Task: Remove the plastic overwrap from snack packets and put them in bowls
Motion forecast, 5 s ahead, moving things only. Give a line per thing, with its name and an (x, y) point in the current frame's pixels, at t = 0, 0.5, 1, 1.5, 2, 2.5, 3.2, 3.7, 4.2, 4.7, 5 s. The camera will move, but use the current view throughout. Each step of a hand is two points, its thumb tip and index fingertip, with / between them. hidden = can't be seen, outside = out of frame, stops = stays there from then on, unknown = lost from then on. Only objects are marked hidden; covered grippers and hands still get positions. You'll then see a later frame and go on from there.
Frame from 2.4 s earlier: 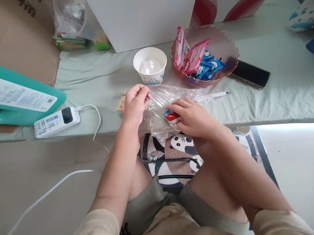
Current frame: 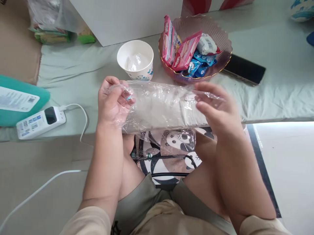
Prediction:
clear plastic wrap: (164, 111) (176, 109) (173, 105) (171, 106) (174, 109) (176, 110) (179, 108) (176, 107) (171, 105) (175, 107) (175, 111)
left hand: (130, 82)/(115, 84) (145, 98)/(140, 96) (128, 85)/(124, 89) (129, 94)/(129, 94) (121, 94)/(115, 98) (133, 99)/(123, 79) (129, 86)/(129, 90) (130, 97)/(119, 84) (122, 94)/(116, 90) (125, 90)/(122, 91) (117, 83)/(129, 85)
right hand: (194, 98)/(196, 90) (238, 77)/(231, 76) (213, 86)/(211, 89) (204, 90)/(201, 90) (205, 97)/(214, 86) (220, 93)/(225, 87) (224, 92)/(230, 86) (207, 96)/(219, 79) (207, 97)/(217, 97) (222, 90)/(230, 87) (226, 94)/(220, 92)

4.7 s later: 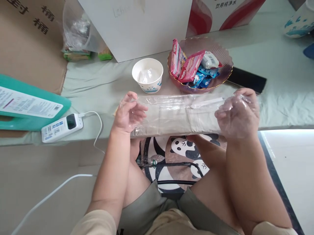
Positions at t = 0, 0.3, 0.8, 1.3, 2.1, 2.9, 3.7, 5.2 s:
clear plastic wrap: (184, 114) (183, 118) (175, 129) (180, 100) (186, 108) (179, 129) (169, 117) (132, 71)
left hand: (140, 99)/(135, 100) (133, 93)/(141, 94) (153, 118)/(152, 95) (155, 113)/(167, 102) (162, 124)/(160, 103) (169, 123)/(168, 106) (169, 122)/(168, 118) (131, 81)/(125, 78)
right hand: (226, 99)/(234, 96) (230, 102)/(224, 101) (205, 117)/(206, 102) (182, 116)/(183, 116) (193, 128)/(195, 102) (194, 107)/(194, 109) (178, 123)/(177, 116) (182, 118)/(182, 118)

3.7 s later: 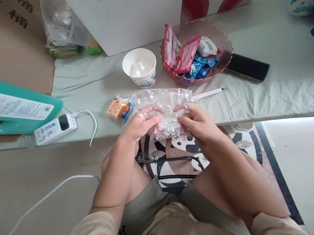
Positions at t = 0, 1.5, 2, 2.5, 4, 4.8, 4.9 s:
clear plastic wrap: (164, 112) (119, 64) (133, 63) (143, 63) stops
blue packet and biscuit packet bundle: (120, 108) (120, 108) (120, 108) (120, 108) (163, 117) (163, 122) (162, 123)
clear plastic wrap: (120, 108) (120, 108) (120, 108) (120, 108) (163, 117) (164, 122) (163, 123)
white utility knife: (207, 94) (207, 94) (207, 94) (207, 94) (191, 104) (187, 112) (190, 109)
left hand: (165, 117)/(163, 114) (120, 75)/(111, 71) (148, 66)/(146, 54) (122, 42)/(121, 46) (164, 113)/(166, 100) (166, 117)/(173, 106) (165, 118)/(173, 107)
right hand: (174, 118)/(174, 111) (178, 113)/(178, 112) (175, 119)/(174, 120) (175, 118)/(174, 120) (188, 98)/(194, 101) (183, 99)/(186, 112) (190, 94)/(191, 108)

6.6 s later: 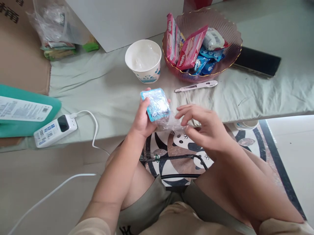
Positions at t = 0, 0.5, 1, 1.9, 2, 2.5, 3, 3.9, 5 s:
blue packet and biscuit packet bundle: (156, 104) (164, 111) (168, 118) (170, 120) (168, 109) (166, 107) (162, 110) (174, 113) (214, 59)
clear plastic wrap: (162, 114) (163, 134) (163, 141) (167, 134) (172, 131) (169, 111) (172, 121) (180, 116) (160, 108)
left hand: (149, 94)/(152, 87) (155, 100)/(161, 92) (164, 113)/(169, 100) (167, 116)/(172, 105) (163, 108)/(163, 97) (168, 110)/(158, 95) (153, 111)/(163, 95) (168, 105)/(167, 94) (142, 93)/(151, 82)
right hand: (187, 128)/(184, 130) (180, 127)/(179, 123) (175, 128)/(175, 126) (204, 95)/(211, 97) (202, 99)/(207, 97) (176, 121)/(174, 124) (198, 112)/(196, 106) (165, 126)/(173, 106) (222, 71)/(208, 43)

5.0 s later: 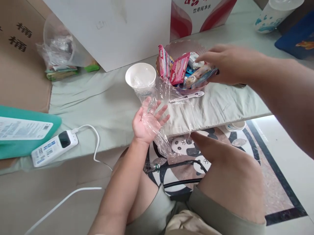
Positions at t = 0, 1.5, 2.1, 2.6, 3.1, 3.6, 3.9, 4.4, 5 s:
clear plastic wrap: (159, 117) (183, 109) (179, 117) (178, 120) (178, 121) (178, 126) (176, 125) (172, 124) (163, 129)
left hand: (143, 106)/(150, 97) (156, 120)/(153, 109) (148, 108)/(147, 114) (144, 114)/(148, 117) (139, 108)/(140, 109) (143, 115)/(138, 115) (133, 113)/(136, 121) (143, 123)/(140, 112) (149, 117)/(152, 102)
right hand: (207, 85)/(193, 65) (211, 103)/(211, 104) (212, 97)/(208, 101) (208, 99)/(207, 100) (205, 111)/(208, 103) (202, 107)/(206, 106) (209, 107)/(209, 108) (212, 109)/(213, 101) (179, 138)/(178, 110)

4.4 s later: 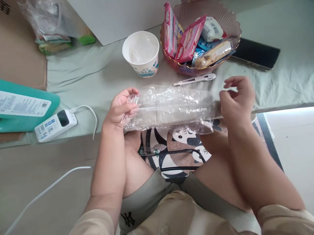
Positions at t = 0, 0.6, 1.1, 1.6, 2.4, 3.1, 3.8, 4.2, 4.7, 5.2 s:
clear plastic wrap: (172, 110) (161, 115) (173, 91) (172, 95) (172, 112) (173, 115) (176, 111) (131, 89) hidden hidden
left hand: (139, 106)/(136, 94) (145, 98)/(151, 82) (166, 109)/(150, 82) (156, 112)/(164, 112) (155, 100)/(156, 95) (155, 102)/(157, 111) (180, 115)/(179, 105) (130, 81)/(120, 83) (146, 62)/(145, 63) (146, 36)/(150, 22)
right hand: (221, 96)/(223, 85) (178, 126)/(180, 94) (189, 110)/(190, 104) (183, 114)/(179, 114) (180, 114)/(182, 118) (192, 106)/(191, 112) (182, 112)/(183, 114) (185, 106)/(184, 109) (187, 104)/(185, 110) (185, 104)/(184, 112)

